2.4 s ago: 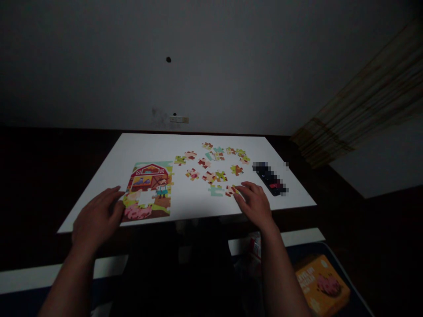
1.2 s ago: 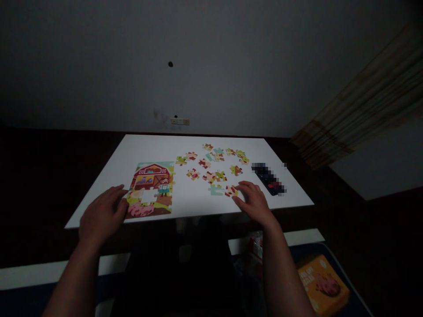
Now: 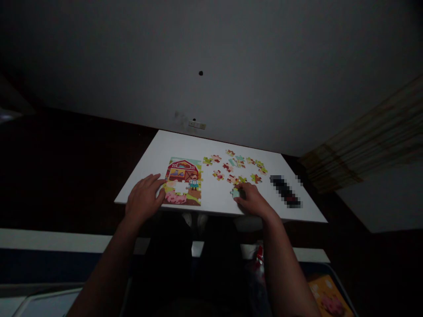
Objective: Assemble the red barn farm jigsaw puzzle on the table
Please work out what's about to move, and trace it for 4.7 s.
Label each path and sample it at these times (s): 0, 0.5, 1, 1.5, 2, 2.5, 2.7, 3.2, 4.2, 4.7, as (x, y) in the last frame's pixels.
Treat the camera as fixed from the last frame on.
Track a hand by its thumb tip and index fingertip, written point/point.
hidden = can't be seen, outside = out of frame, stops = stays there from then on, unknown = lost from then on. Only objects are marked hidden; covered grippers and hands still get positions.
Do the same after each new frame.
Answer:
light blue sky puzzle piece: (236, 193) (207, 172) (199, 163) stops
right hand: (238, 196)/(235, 191) (213, 167)/(215, 167) (202, 163)/(203, 161) (203, 162)/(203, 160) (198, 164)/(201, 163) (216, 196)/(212, 194) (245, 197)/(239, 194) (242, 184)/(245, 179) (240, 183)/(240, 175) (240, 183)/(243, 177)

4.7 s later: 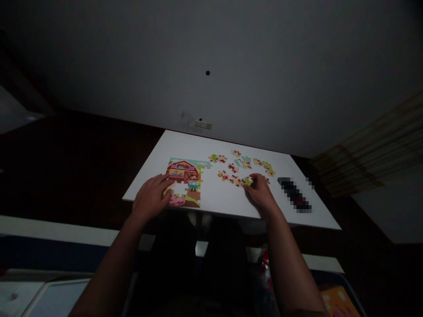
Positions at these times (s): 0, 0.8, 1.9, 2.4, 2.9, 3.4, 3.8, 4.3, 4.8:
right hand: (245, 184)/(249, 178) (250, 188)/(248, 182) (254, 191)/(250, 182) (252, 192)/(248, 185) (253, 192)/(247, 186) (254, 192)/(247, 185) (254, 190)/(247, 185) (255, 188)/(248, 184) (245, 167)/(238, 155)

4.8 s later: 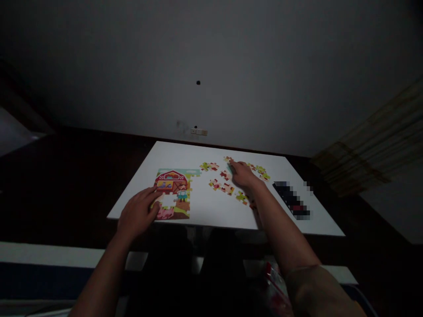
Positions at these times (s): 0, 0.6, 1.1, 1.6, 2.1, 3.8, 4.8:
partly assembled red barn puzzle: (172, 193) (172, 193) (172, 193) (172, 193) (172, 193) (167, 192) (155, 192)
light blue sky puzzle piece: (194, 173) (194, 173) (194, 173) (194, 173) (194, 173) (190, 173) (180, 171)
light blue puzzle piece with cloud: (231, 168) (231, 167) (236, 171) (239, 180) stops
light blue sky puzzle piece: (241, 165) (241, 165) (241, 165) (241, 165) (239, 164) (238, 169) (190, 170)
left hand: (158, 203)/(162, 193) (157, 203)/(161, 194) (156, 203)/(161, 194) (157, 203)/(161, 193) (157, 203)/(162, 194) (162, 196)/(166, 183) (152, 195)/(157, 182)
right hand: (237, 174)/(231, 162) (238, 174)/(229, 165) (240, 170)/(238, 167) (247, 178)/(242, 176) (241, 169)/(239, 161) (239, 171)/(235, 167) (190, 171)/(190, 169)

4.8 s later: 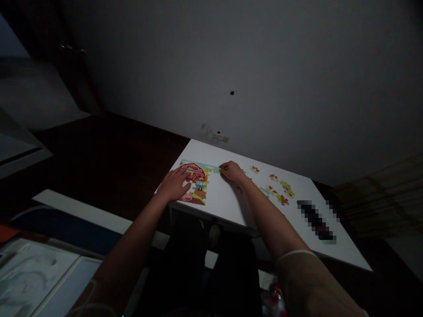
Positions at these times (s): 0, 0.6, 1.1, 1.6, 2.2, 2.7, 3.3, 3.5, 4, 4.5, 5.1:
light blue puzzle piece with cloud: (264, 191) (264, 191) (264, 191) (264, 191) (256, 183) (258, 190) (235, 175) (227, 171) stops
right hand: (221, 170)/(220, 168) (220, 172)/(217, 169) (254, 165)/(249, 162) (275, 193)/(273, 186) (260, 186)/(254, 184) (262, 197)/(258, 189) unknown

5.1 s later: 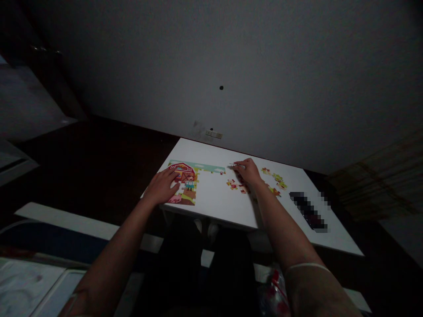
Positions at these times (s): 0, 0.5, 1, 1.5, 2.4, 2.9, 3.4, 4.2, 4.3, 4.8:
yellow-green puzzle piece: (233, 166) (204, 172) (201, 174) (201, 175) (200, 174) (201, 175) (203, 175) (201, 179) stops
right hand: (237, 166)/(234, 164) (208, 174)/(205, 170) (202, 175)/(201, 170) (202, 179)/(202, 173) (199, 177)/(199, 174) (200, 176)/(201, 172) (202, 180)/(202, 172) (201, 186)/(197, 176) stops

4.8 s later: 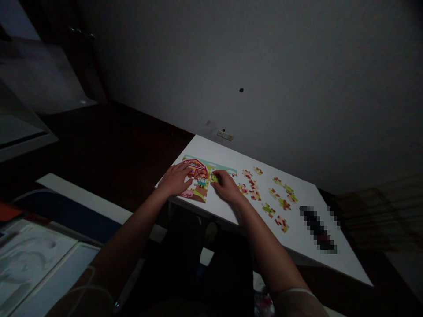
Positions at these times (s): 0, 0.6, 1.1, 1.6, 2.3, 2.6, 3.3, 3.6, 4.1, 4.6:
yellow-green puzzle piece: (214, 178) (212, 178) (212, 178) (237, 175) (225, 176) stops
right hand: (213, 182)/(211, 172) (210, 183)/(210, 175) (209, 183)/(210, 177) (243, 174)/(239, 171) (229, 176)/(228, 172) (226, 181)/(227, 175) (226, 180)/(222, 175) (225, 180)/(223, 179) (221, 180)/(222, 177) (279, 212)/(276, 205)

